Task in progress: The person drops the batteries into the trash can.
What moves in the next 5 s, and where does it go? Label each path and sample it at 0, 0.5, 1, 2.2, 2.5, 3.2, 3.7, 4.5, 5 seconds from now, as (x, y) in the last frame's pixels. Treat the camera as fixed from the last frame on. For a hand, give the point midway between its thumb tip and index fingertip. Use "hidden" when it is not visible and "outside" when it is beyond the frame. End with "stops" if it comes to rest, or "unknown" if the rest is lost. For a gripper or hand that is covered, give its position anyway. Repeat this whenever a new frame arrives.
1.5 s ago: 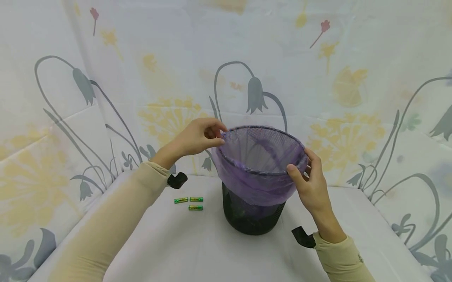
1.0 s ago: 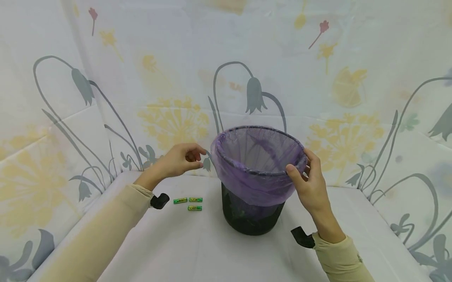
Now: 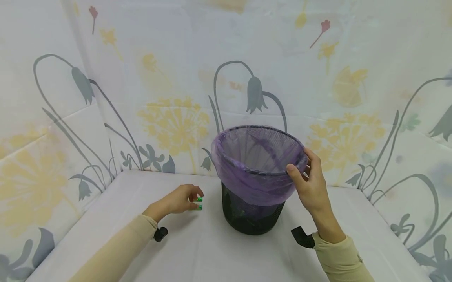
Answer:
green and yellow battery: (196, 208) (196, 207) (195, 209) (196, 210) (196, 210) (194, 186) (206, 138) (255, 138) (258, 145)
left hand: (203, 201) (201, 207) (200, 211) (201, 212) (200, 212) (198, 188) (210, 141) (258, 140) (262, 148)

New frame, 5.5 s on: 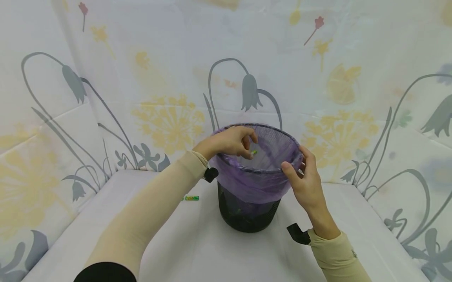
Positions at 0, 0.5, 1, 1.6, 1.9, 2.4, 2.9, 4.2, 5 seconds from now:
left hand: (257, 150) (257, 151) (258, 148) (234, 136) (212, 140) (198, 166) (189, 190) (183, 201) (183, 202)

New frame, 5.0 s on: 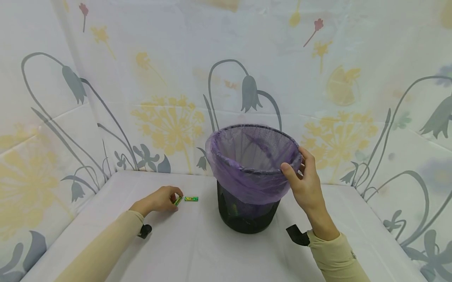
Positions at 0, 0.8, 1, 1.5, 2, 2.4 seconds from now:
green and yellow battery: (177, 201) (179, 194) (183, 181) (192, 152) (229, 131) (251, 136)
left hand: (183, 203) (184, 195) (187, 182) (197, 153) (233, 134) (256, 139)

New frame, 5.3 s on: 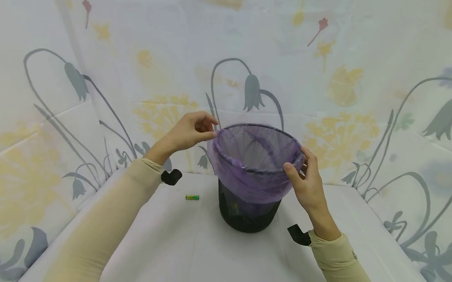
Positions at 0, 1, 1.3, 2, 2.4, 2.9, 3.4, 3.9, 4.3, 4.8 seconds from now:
green and yellow battery: (192, 197) (192, 197) (192, 197) (194, 198) (194, 202) (195, 202) (195, 202) (193, 198) (191, 182) (186, 154)
left hand: (219, 132) (199, 184) (200, 191) (198, 198) (198, 201) (198, 203) (198, 202) (197, 199) (195, 184) (191, 156)

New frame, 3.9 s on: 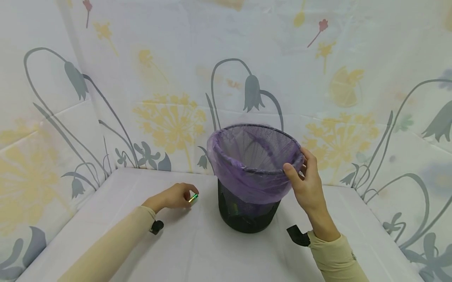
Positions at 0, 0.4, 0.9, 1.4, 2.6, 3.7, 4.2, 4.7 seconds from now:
green and yellow battery: (193, 198) (190, 182) (185, 154) (213, 128) (261, 145) hidden hidden hidden
left hand: (197, 199) (194, 184) (190, 156) (217, 131) (264, 148) (264, 153) (264, 154) (266, 148)

